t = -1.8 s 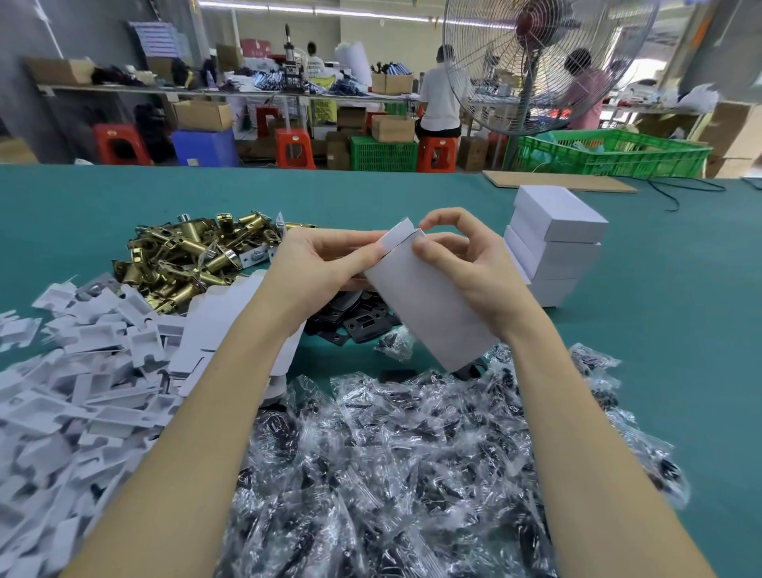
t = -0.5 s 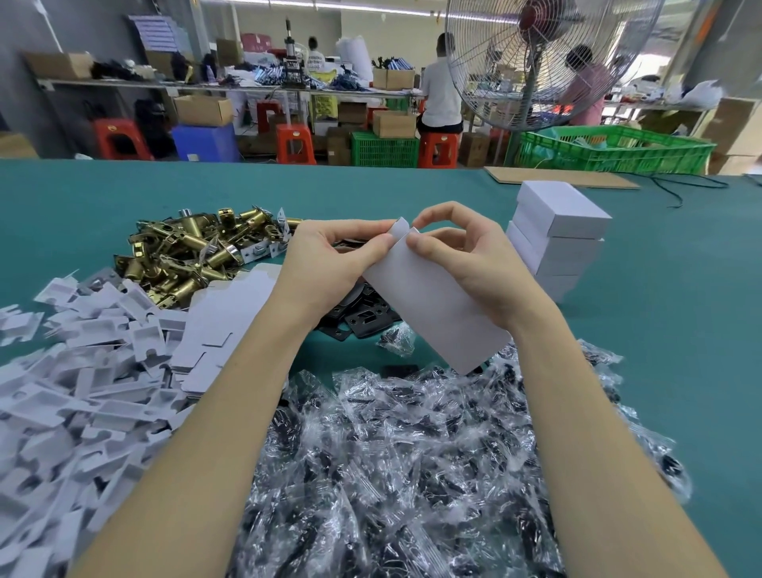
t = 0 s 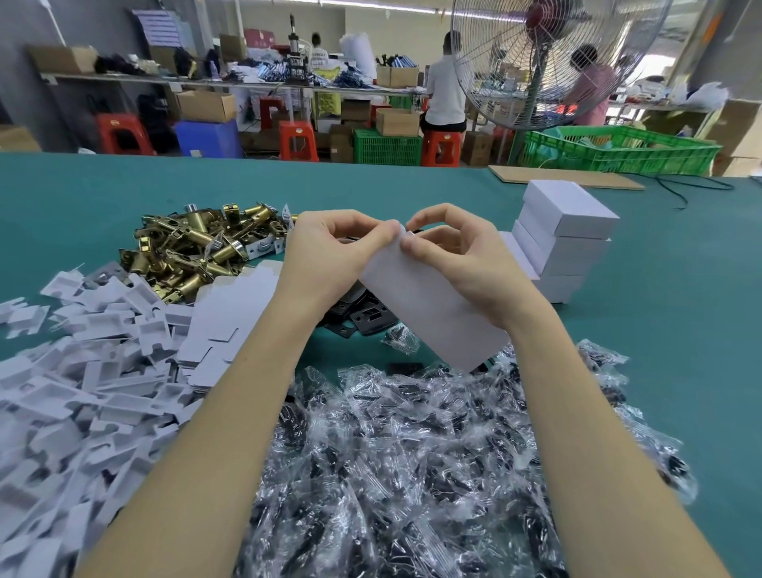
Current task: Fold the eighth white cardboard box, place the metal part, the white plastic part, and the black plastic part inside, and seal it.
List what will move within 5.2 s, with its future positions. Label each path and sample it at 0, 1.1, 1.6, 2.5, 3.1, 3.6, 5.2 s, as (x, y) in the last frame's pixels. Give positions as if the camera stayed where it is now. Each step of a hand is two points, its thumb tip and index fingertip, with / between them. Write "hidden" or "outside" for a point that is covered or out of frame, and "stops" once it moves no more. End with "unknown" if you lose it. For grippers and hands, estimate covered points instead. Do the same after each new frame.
white cardboard box: (431, 298) (434, 296) (434, 297) (442, 299) (439, 263) (425, 252) hidden
left hand: (394, 224)/(395, 233) (398, 224)/(398, 226) (399, 220)/(403, 222) (407, 223)/(420, 222) (384, 231)/(381, 233) (394, 251)/(416, 256) unknown
right hand: (402, 239)/(407, 232) (407, 230)/(411, 227) (417, 232)/(417, 226) (427, 242)/(423, 214) (447, 221)/(438, 195) (432, 251)/(432, 253) (246, 254)/(234, 235)

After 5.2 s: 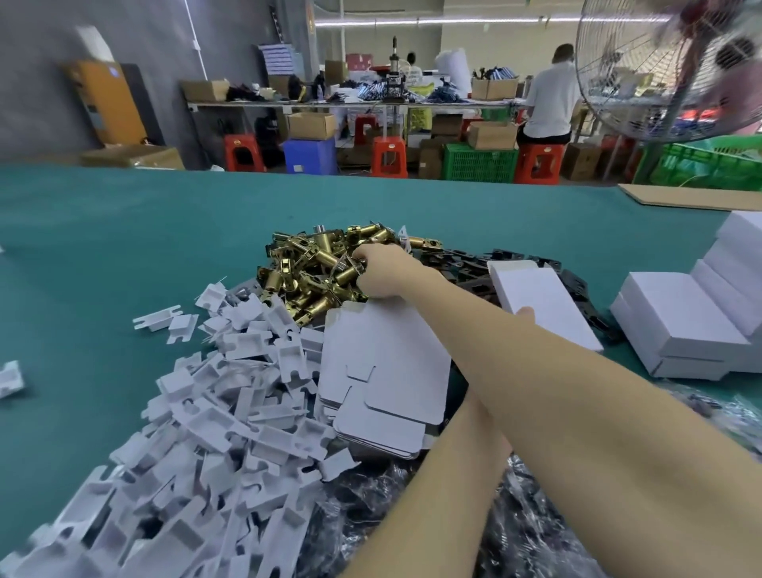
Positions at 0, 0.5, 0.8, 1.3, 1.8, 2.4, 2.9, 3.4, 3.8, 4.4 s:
white cardboard box: hidden hidden hidden (549, 312) (573, 316) (615, 323) (607, 332) (590, 322) (574, 312) (578, 306)
brass door latch: (348, 273) (355, 265) (380, 230) (645, 240) (710, 222) (693, 238) (651, 284) (599, 303) (566, 314) hidden
right hand: (369, 278)/(357, 257) (361, 261)/(362, 253) (402, 218)/(416, 212) (605, 268)/(591, 247) (677, 215)/(668, 223) (689, 253)/(678, 233) (658, 284)/(628, 272) (632, 280)/(593, 297) (687, 242)/(627, 249) (631, 243)/(597, 245)

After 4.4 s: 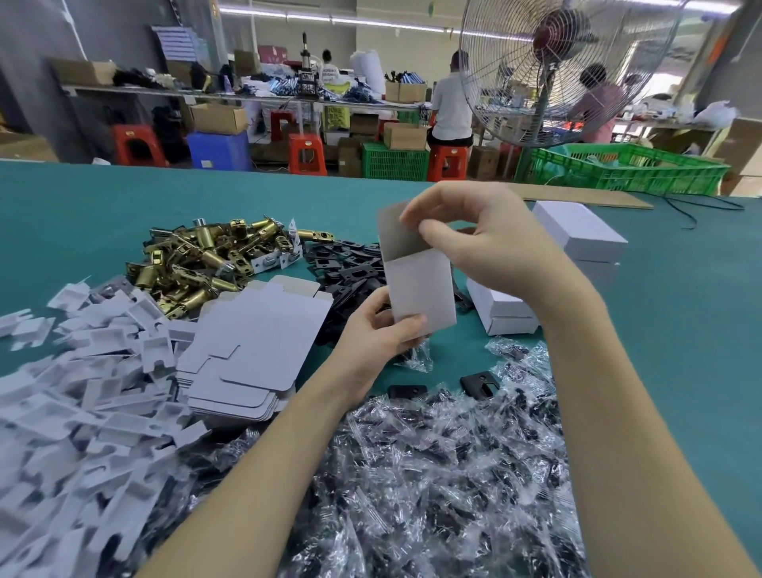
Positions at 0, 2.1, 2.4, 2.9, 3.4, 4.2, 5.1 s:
white cardboard box: (419, 279) (400, 302) (400, 286) (398, 295) (405, 292) (387, 274) (396, 275)
white plastic insert: hidden (343, 255) (399, 242) hidden hidden hidden hidden
black strike plate: (435, 317) (435, 317) (435, 317) (435, 317) (435, 317) (433, 328) (459, 348)
left hand: (426, 321)/(421, 291) (416, 326)/(405, 302) (415, 328)/(398, 304) (417, 330)/(411, 316) (413, 327)/(407, 298) (397, 294)/(387, 289) (404, 300)/(392, 290)
right hand: (431, 223)/(405, 224) (333, 252)/(348, 221) (398, 228)/(399, 219) (411, 269)/(412, 267) (419, 256)/(417, 267) (424, 331)/(425, 310) (455, 329)/(448, 332)

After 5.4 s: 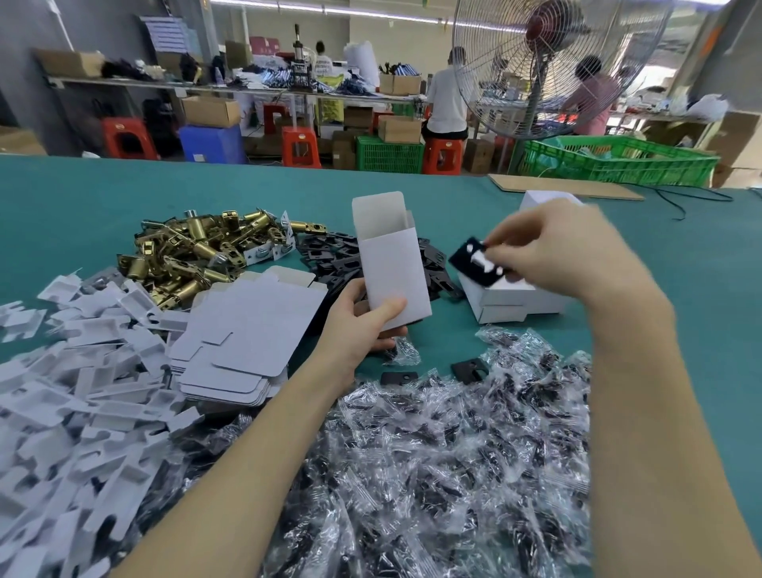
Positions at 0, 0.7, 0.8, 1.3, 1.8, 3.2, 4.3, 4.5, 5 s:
white cardboard box: (393, 267) (408, 288) (404, 287) (435, 279) (448, 305) (445, 284) (402, 279) (407, 284) (412, 294)
brass door latch: hidden (405, 294) (403, 293) hidden hidden hidden (390, 295) (398, 299) (405, 302)
black strike plate: (477, 262) (420, 257) (417, 260) (440, 225) (482, 266) hidden hidden hidden hidden
small clear bag of screws: hidden hidden hidden hidden hidden hidden (485, 348) (473, 341) (479, 289)
left hand: (402, 296)/(385, 281) (410, 325)/(401, 287) (405, 321)/(397, 293) (423, 314)/(423, 295) (429, 327)/(430, 310) (432, 324)/(426, 297) (408, 330)/(391, 318) (405, 333)/(386, 321) (401, 331)/(402, 295)
right hand: (484, 250)/(482, 253) (435, 235)/(420, 237) (432, 239)/(418, 238) (456, 221)/(446, 218) (483, 255)/(471, 266) (441, 217)/(460, 271) (467, 341)/(469, 337) (477, 353)/(458, 334) (470, 275)/(470, 270)

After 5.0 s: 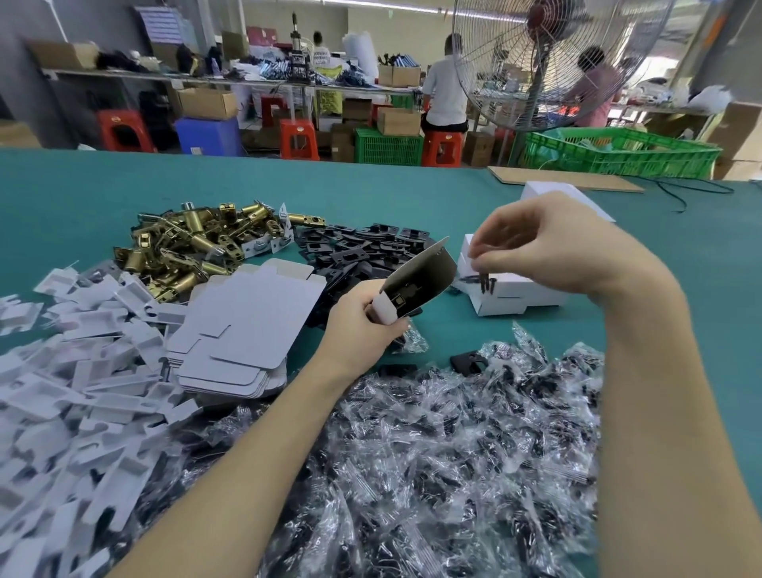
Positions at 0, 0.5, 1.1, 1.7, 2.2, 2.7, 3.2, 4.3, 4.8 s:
white cardboard box: (412, 286) (411, 291) (405, 285) (405, 286) (400, 266) (397, 272) (411, 278) (408, 301) (407, 301)
small clear bag of screws: (479, 280) (443, 267) (418, 272) (411, 254) (406, 244) (407, 241) hidden hidden hidden
left hand: (401, 323)/(402, 287) (400, 323)/(394, 305) (403, 326)/(393, 315) (407, 326)/(405, 299) (408, 322)/(405, 292) (400, 311)/(403, 292) (422, 272)/(400, 260) (407, 226)/(398, 255) (404, 229)/(409, 239)
right hand: (470, 265)/(470, 260) (440, 252)/(440, 246) (427, 245)/(413, 247) (448, 270)/(419, 263) (453, 204)/(436, 208) (422, 225)/(392, 268) (426, 252)/(411, 278) (426, 261)/(404, 291) (423, 255)/(402, 290)

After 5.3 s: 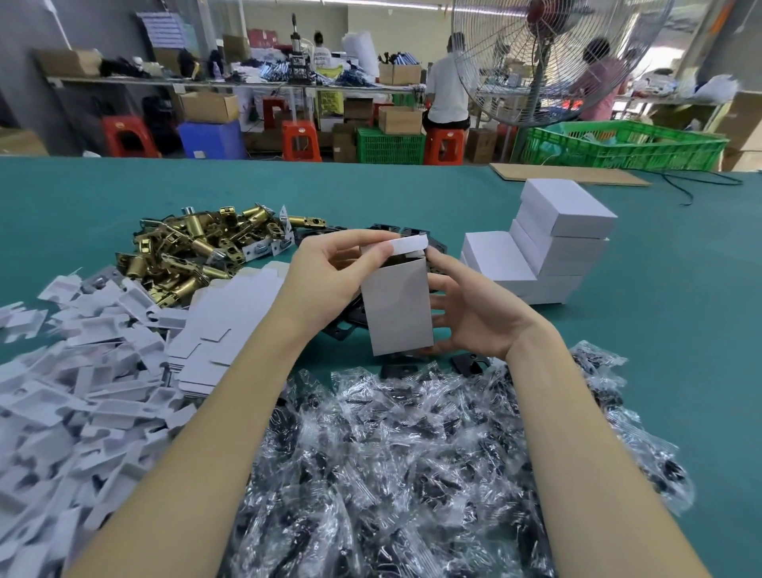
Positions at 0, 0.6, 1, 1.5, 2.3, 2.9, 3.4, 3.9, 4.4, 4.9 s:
white cardboard box: (396, 299) (402, 301) (406, 300) (414, 293) (434, 292) (407, 285) (392, 285) (394, 285) (480, 232) (502, 243)
left hand: (385, 244)/(397, 237) (385, 252)/(399, 244) (391, 267)/(394, 240) (390, 253)/(396, 235) (406, 253)/(427, 233) (371, 269)/(375, 277) (349, 270)/(354, 271) (351, 258)/(359, 253) (355, 247)/(374, 256) (384, 282)/(391, 285)
right hand: (422, 246)/(389, 288) (404, 291)/(391, 281) (405, 285)/(391, 285) (414, 271)/(401, 280) (427, 261)/(418, 274) (440, 306)/(425, 253) (410, 303)/(408, 255) (416, 311)/(416, 264) (479, 261)/(493, 268) (491, 266)/(515, 264)

